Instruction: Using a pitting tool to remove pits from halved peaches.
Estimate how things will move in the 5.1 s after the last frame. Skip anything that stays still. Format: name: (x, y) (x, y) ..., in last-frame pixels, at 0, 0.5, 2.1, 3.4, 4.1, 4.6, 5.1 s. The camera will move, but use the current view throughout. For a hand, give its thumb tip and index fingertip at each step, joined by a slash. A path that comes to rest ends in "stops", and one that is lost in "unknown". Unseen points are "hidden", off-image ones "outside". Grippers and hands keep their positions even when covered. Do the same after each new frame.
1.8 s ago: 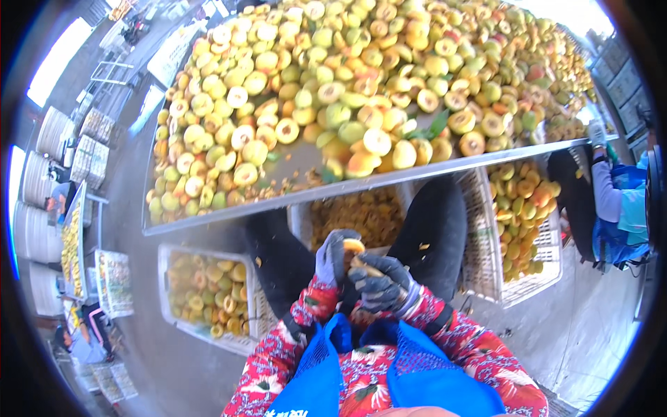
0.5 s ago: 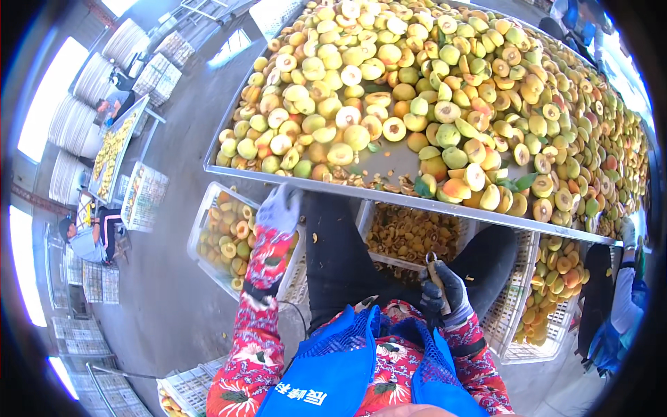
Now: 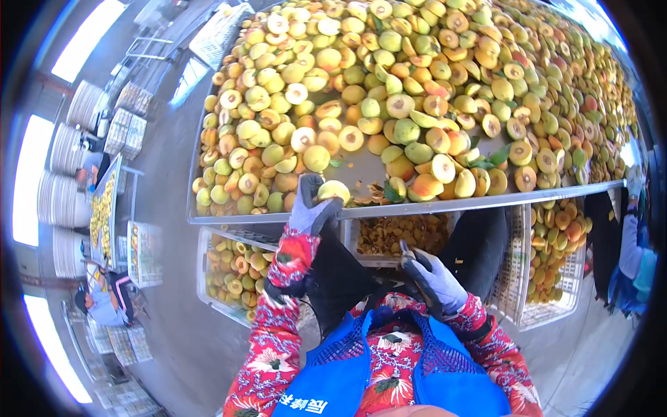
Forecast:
pitting tool with wooden handle: (414, 264) (405, 256) (425, 268) (405, 224) (406, 218) (409, 168) (379, 237)
yellow peach half: (333, 193) (388, 236) (394, 238) hidden hidden hidden hidden
yellow peach half: hidden hidden hidden (383, 227) (383, 225) (350, 212) (357, 221)
left hand: (335, 202)/(320, 184) (380, 224)/(388, 220) (402, 244)/(397, 231) (377, 228)/(384, 215) (378, 225)/(377, 214) (339, 223)/(336, 196) (341, 220)/(353, 205)
right hand: (406, 262)/(403, 270) (397, 267)/(409, 261) (432, 256)/(430, 277) (382, 247)/(397, 213) (379, 241)/(387, 211) (394, 180)/(404, 157) (378, 251)/(389, 243)

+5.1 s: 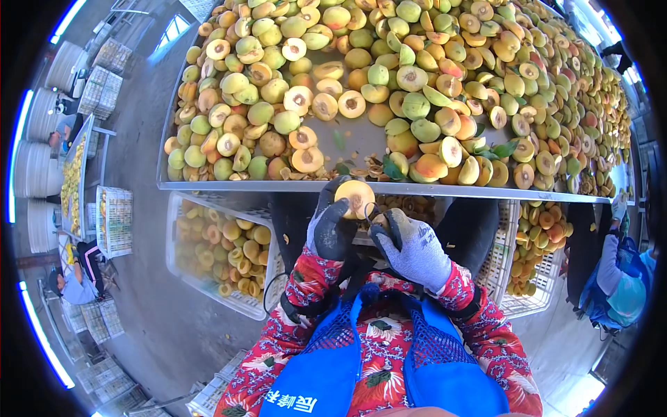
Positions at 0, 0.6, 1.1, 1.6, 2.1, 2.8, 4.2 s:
pitting tool with wooden handle: (378, 219) (386, 229) (384, 234) (388, 232) (403, 247) (409, 260) (385, 220)
yellow peach half: (354, 199) (360, 212) (369, 222) (373, 211) (393, 221) (402, 236) hidden
yellow peach half: (307, 160) (307, 160) (307, 160) (307, 160) (307, 160) (307, 160) (359, 197)
left hand: (338, 196)/(350, 180) (359, 209)/(359, 194) (370, 220)/(368, 203) (368, 211)/(364, 201) (389, 220)/(389, 208) (400, 245)/(402, 224) (346, 181)/(346, 171)
right hand: (377, 234)/(388, 226) (387, 239)/(395, 233) (383, 246)/(391, 241) (383, 248)/(377, 247) (404, 234)/(399, 258) (412, 244)/(405, 268) (383, 237)/(392, 229)

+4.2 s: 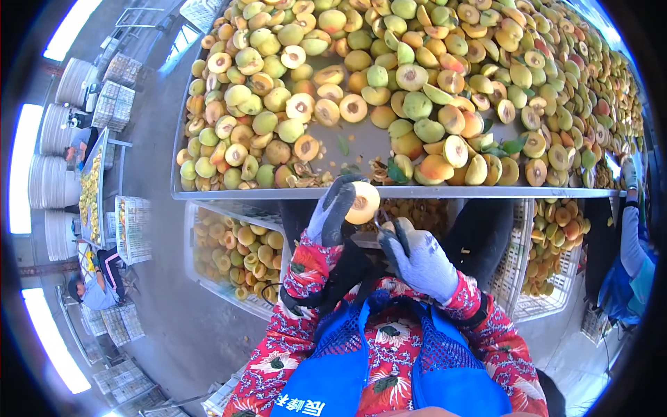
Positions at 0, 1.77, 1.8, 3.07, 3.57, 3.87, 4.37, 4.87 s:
pitting tool with wooden handle: (387, 225) (404, 235) (410, 236) (426, 248) (413, 249) (417, 248) (407, 236) (407, 226)
orange-fleshed peach half: (306, 147) (286, 150) (289, 149) (415, 233) (413, 230) (413, 222) hidden hidden
yellow peach half: (326, 113) (326, 113) (326, 113) (326, 113) (326, 113) (326, 113) (326, 113) (347, 174)
left hand: (347, 188)/(348, 176) (305, 146)/(290, 128) (304, 145)/(293, 132) (405, 205)/(424, 211) (402, 210)/(415, 218) (396, 206)/(411, 213) (287, 148)/(277, 128) (351, 171)/(345, 155)
right hand: (385, 242)/(394, 234) (412, 231)/(395, 253) (416, 231)/(398, 253) (421, 263)/(430, 252) (412, 250)/(403, 263) (424, 234)/(420, 259) (413, 223)/(394, 232) (404, 238)/(405, 241)

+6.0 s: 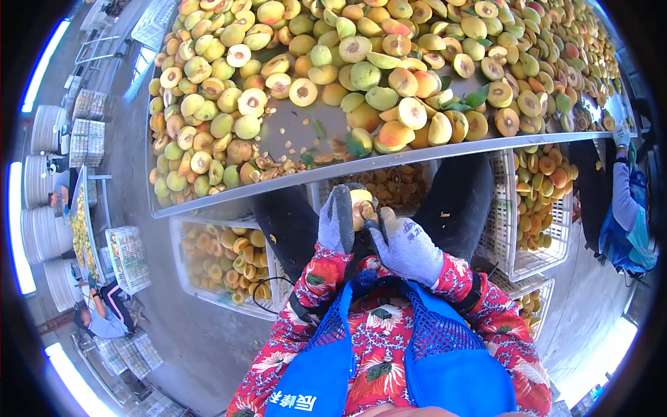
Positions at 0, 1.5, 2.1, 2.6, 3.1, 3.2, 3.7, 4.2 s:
pitting tool with wooden handle: (373, 220) (386, 220) (382, 219) (356, 210) (356, 216) (359, 218) (369, 225) (377, 223)
yellow peach half: (360, 208) (289, 224) hidden hidden hidden hidden hidden hidden
green-skinned peach half: (247, 127) (247, 127) (246, 132) (335, 196) (347, 206) (353, 205) (360, 210) (308, 223)
left hand: (359, 199)/(363, 193) (303, 218)/(285, 207) (263, 128)/(250, 126) (332, 188)/(336, 169) (332, 191)/(351, 187) (337, 193)/(353, 190) (347, 200)/(358, 194) (285, 211)/(294, 207)
right hand: (371, 231)/(381, 224) (397, 204)/(395, 233) (379, 214)/(378, 235) (356, 231)/(364, 224) (354, 231)/(358, 224) (356, 228)/(358, 237) (362, 234)/(358, 239) (382, 204)/(378, 233)

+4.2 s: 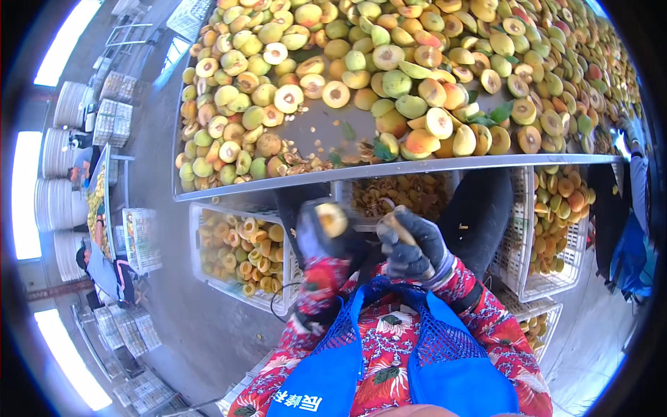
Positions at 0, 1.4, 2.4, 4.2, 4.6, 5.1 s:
pitting tool with wooden handle: (397, 226) (374, 224) (386, 242) (407, 217) (418, 222) (396, 229)
yellow peach half: (289, 98) (361, 216) (377, 225) (330, 217) hidden hidden
left hand: (308, 207)/(317, 204) (366, 210)/(366, 196) (374, 215)/(377, 211) (315, 211)/(325, 204) (249, 247)/(234, 244) (266, 238)/(258, 234)
right hand: (404, 208)/(397, 236) (374, 243)/(383, 235) (380, 248)/(379, 259) (414, 207)/(407, 231) (420, 205)/(397, 218) (404, 213)/(384, 228)

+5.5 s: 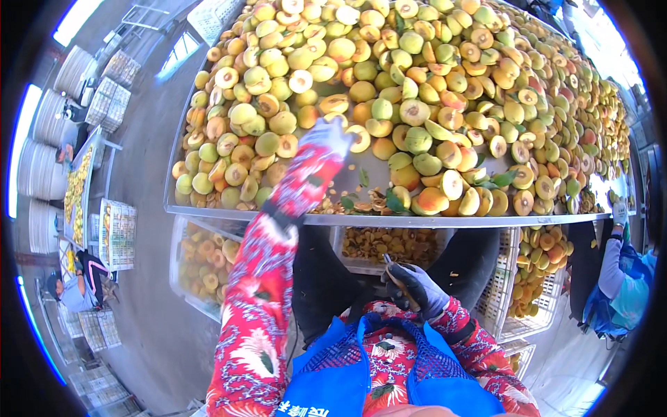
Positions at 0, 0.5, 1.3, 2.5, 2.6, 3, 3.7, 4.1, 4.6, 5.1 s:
pitting tool with wooden handle: (397, 276) (401, 245) (408, 267) (401, 274) (402, 274) (399, 256) (389, 270) (402, 286) (399, 278) (402, 264)
yellow peach half: (357, 139) (376, 215) (399, 248) hidden hidden hidden hidden hidden hidden hidden
yellow peach half: (335, 127) (335, 127) (335, 127) (335, 127) (343, 132) (365, 203) (384, 253) (393, 258) (386, 252) (286, 257)
left hand: (353, 146)/(342, 126) (369, 199)/(382, 198) (399, 235)/(398, 238) (331, 131)/(324, 114) (343, 133)/(347, 111) (368, 202)/(367, 186) (383, 244)/(383, 239) (388, 251)/(391, 244) (381, 243)/(386, 244) (288, 251)/(270, 244)
right hand: (395, 267)/(386, 280) (402, 259)/(406, 256) (405, 266)/(397, 288) (406, 262)/(391, 278) (407, 265)/(392, 282) (400, 268)/(400, 267) (386, 285)/(383, 290) (402, 275)/(397, 292) (402, 266)/(400, 285) (408, 253)/(391, 261)

